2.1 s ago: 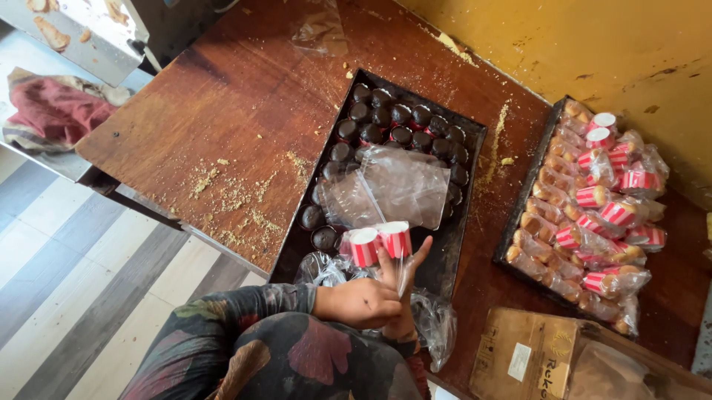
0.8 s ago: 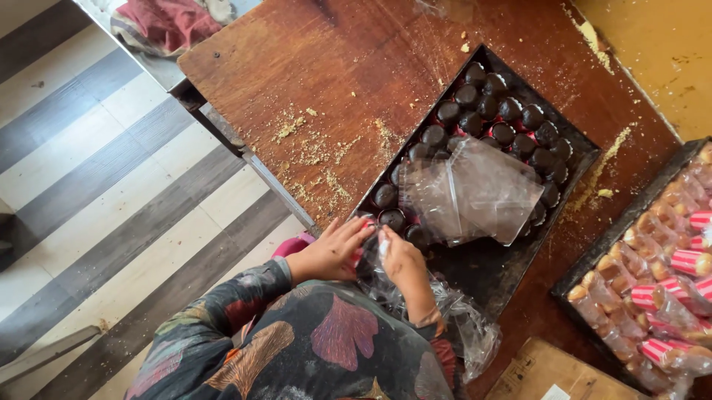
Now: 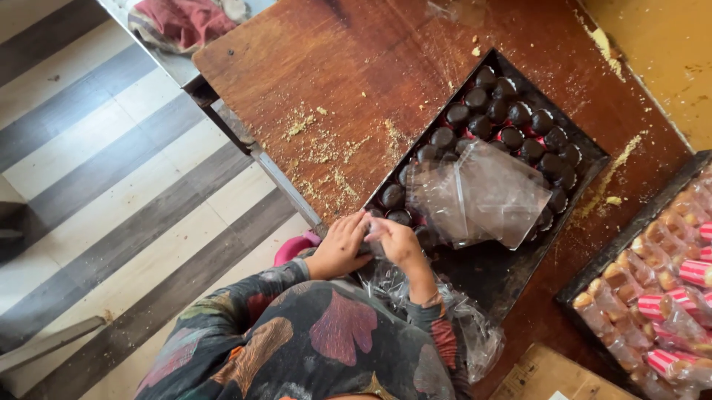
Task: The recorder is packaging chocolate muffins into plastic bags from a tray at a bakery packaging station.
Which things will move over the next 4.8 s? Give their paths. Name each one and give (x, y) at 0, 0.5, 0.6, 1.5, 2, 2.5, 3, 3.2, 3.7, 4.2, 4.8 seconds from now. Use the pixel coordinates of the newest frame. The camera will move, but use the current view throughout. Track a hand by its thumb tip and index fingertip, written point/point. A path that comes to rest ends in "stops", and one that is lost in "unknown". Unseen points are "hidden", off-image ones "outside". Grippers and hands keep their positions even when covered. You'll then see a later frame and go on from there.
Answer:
clear bag of two chocolate muffins: (373, 233) (364, 229) (356, 226) (364, 244) (365, 260) (350, 261) (341, 257) (340, 259) (343, 262) (358, 241) (358, 241)
clear plastic bag: hidden hidden hidden hidden hidden hidden hidden hidden hidden (393, 271) (422, 269)
left hand: (368, 260)/(367, 221) (366, 232)/(372, 217) (353, 217)/(359, 207) (356, 239)/(359, 226) (371, 248)/(380, 238) (366, 247)/(375, 234) (361, 247)/(358, 241) (359, 247)/(357, 241) (373, 241)/(372, 236) (364, 274)/(379, 260) (412, 294)/(426, 281)
right hand: (379, 225)/(371, 221) (395, 227)/(387, 209) (398, 217)/(396, 207) (355, 279)/(359, 272) (359, 276)/(360, 270) (356, 273)/(356, 266) (362, 287)/(363, 275) (362, 287)/(362, 277) (380, 273)/(380, 262) (430, 245)/(440, 231) (431, 294)/(434, 291)

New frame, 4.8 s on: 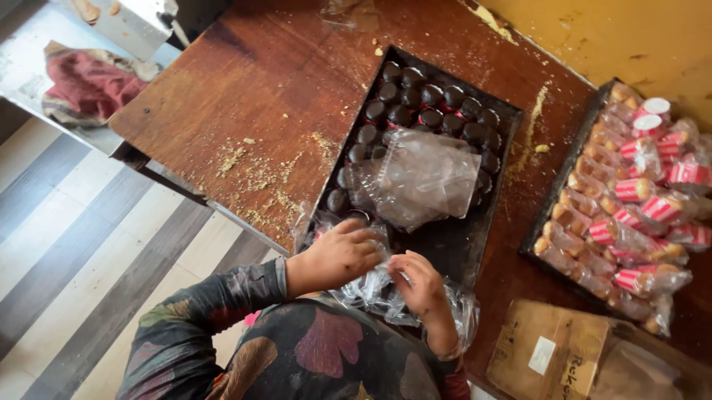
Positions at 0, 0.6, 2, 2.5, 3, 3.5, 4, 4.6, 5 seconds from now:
clear plastic bag: (376, 247) (371, 231) (370, 248) (402, 245) (406, 250) (382, 274) (325, 247) (320, 252) (315, 251)
stack of clear plastic bags: (419, 178) (419, 178) (419, 178) (419, 178) (419, 178) (419, 178) (419, 178) (404, 166) (409, 160)
left hand: (371, 270)/(380, 254) (371, 265)/(370, 263) (366, 261)/(359, 256) (398, 264)/(401, 267) (393, 264)/(397, 275) (359, 238)/(345, 259) (297, 228)/(309, 245) (287, 238)/(301, 251) (279, 244)/(293, 252)
right hand: (393, 269)/(395, 264) (365, 285)/(371, 275) (414, 267)/(413, 266) (423, 284)/(430, 288) (422, 297)/(431, 299) (420, 278)/(419, 273) (416, 220)/(437, 200) (426, 178)/(426, 172) (419, 170)/(421, 158)

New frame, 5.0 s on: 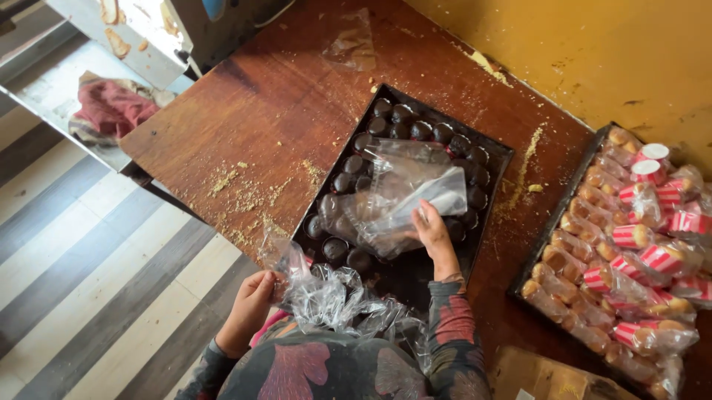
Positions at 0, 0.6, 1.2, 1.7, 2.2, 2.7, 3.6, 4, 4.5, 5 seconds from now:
clear plastic bag: (306, 283) (305, 287) (312, 282) (313, 283) (310, 284) (320, 283) (357, 240) (403, 254) (420, 239) (456, 235)
stack of clear plastic bags: (406, 200) (421, 174) stops
pair of chocolate muffins in striped cups: hidden (399, 247) (399, 247) (393, 268) (391, 279) (384, 281) (376, 304) (406, 298) (424, 280) (446, 272)
left hand: (271, 274)/(284, 283) (272, 282)/(285, 292) (282, 275)/(292, 285) (289, 273)/(294, 290) (287, 274)/(291, 292) (295, 269)/(301, 282) (370, 262)/(375, 261) (377, 309)/(379, 291) (393, 315)/(392, 303) (402, 314)/(410, 297)
right hand: (417, 210)/(422, 198) (445, 189)/(450, 182) (408, 237)/(410, 226) (389, 283)/(390, 254) (404, 289)/(396, 260) (399, 289)/(372, 263) (376, 301)/(405, 267) (407, 295)/(414, 273) (446, 289)/(431, 270) (459, 292)/(455, 269)

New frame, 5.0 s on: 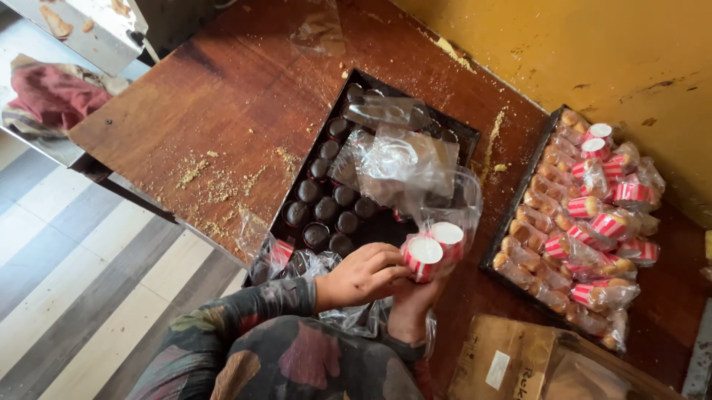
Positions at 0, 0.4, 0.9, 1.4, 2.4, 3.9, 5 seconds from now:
clear plastic bag: (443, 211) (428, 225) (413, 222) (375, 222) (340, 242) (411, 246) (415, 251)
pair of chocolate muffins in striped cups: (434, 247) (423, 251) (414, 234) (377, 225) (344, 241) (406, 234) (414, 255)
left hand: (399, 288)/(407, 271) (394, 282)/(397, 267) (389, 280)/(390, 274) (387, 288)/(387, 280) (374, 286)/(379, 268) (389, 288)/(393, 274) (387, 297)/(388, 291)
right hand: (446, 265)/(440, 244) (425, 281)/(435, 246) (415, 248)/(437, 232) (366, 244)/(418, 211) (382, 260)/(389, 243) (419, 259)/(408, 247) (424, 255)/(438, 243)

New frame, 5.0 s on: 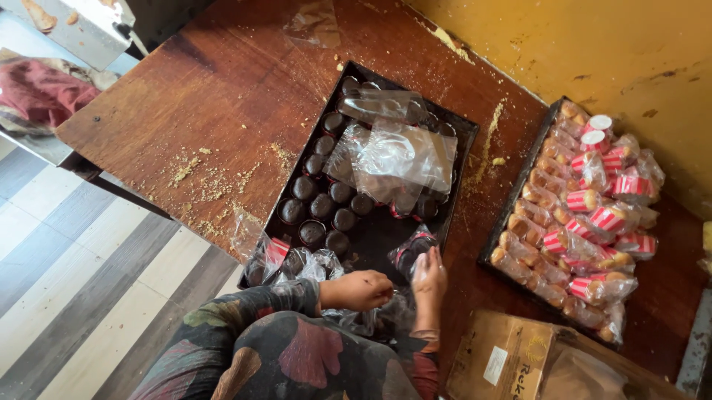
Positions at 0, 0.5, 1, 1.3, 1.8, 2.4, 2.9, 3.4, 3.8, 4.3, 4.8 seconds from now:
clear plastic bag: (414, 253) (422, 263) (421, 278) (421, 278) (436, 286) (429, 283) stops
pair of chocolate muffins in striped cups: (413, 256) (421, 266) (418, 281) (418, 281) (420, 272) (417, 277) stops
clear plastic bag: hidden hidden hidden (388, 192) (387, 203) (375, 239) (346, 236) (337, 235) (337, 240) (327, 238) (321, 245)
left hand: (385, 300)/(386, 295) (376, 271)/(377, 265) (365, 262)/(366, 256) (368, 222)/(371, 211) (364, 208)/(371, 193) (353, 258)/(364, 248) (345, 295)/(358, 258) (345, 280)/(344, 275) (344, 288)/(342, 281) (336, 296)/(328, 289) (333, 266)/(338, 265)
right hand: (423, 256)/(436, 244) (422, 265)/(425, 261) (438, 267)/(438, 269) (433, 270)/(438, 273) (392, 286)/(397, 271) (404, 263)/(395, 254) (371, 271)/(373, 268) (356, 276)/(358, 269) (352, 284)/(354, 272) (334, 296)/(341, 286) (357, 274)/(365, 274)

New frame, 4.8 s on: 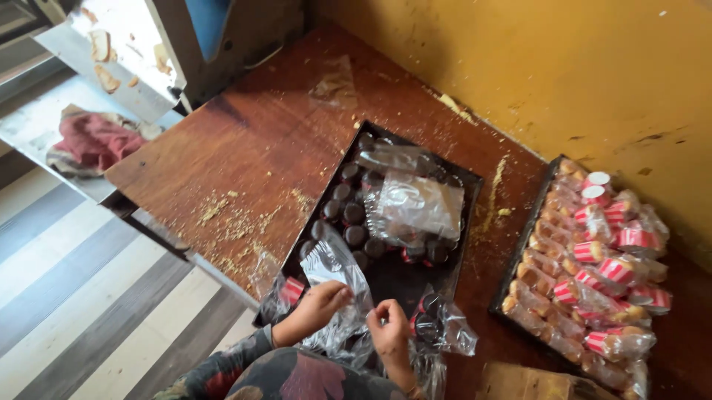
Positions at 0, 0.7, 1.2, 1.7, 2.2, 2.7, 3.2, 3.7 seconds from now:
clear plastic bag: (337, 278) (355, 313) (341, 290) (377, 293) (368, 275) (295, 269) (269, 266) (276, 264)
left hand: (348, 299)/(352, 298) (353, 302)/(344, 322) (337, 273)/(345, 291) (366, 342)/(373, 334) (350, 297)/(356, 297) (273, 259)/(281, 264) (244, 263)/(253, 267) (254, 259)/(263, 263)
right hand: (371, 310)/(379, 310) (395, 301)/(395, 293) (374, 312)/(374, 305) (396, 307)/(373, 304) (369, 296)/(364, 275) (343, 274)/(367, 250) (338, 290)/(360, 256) (354, 297)/(361, 266)

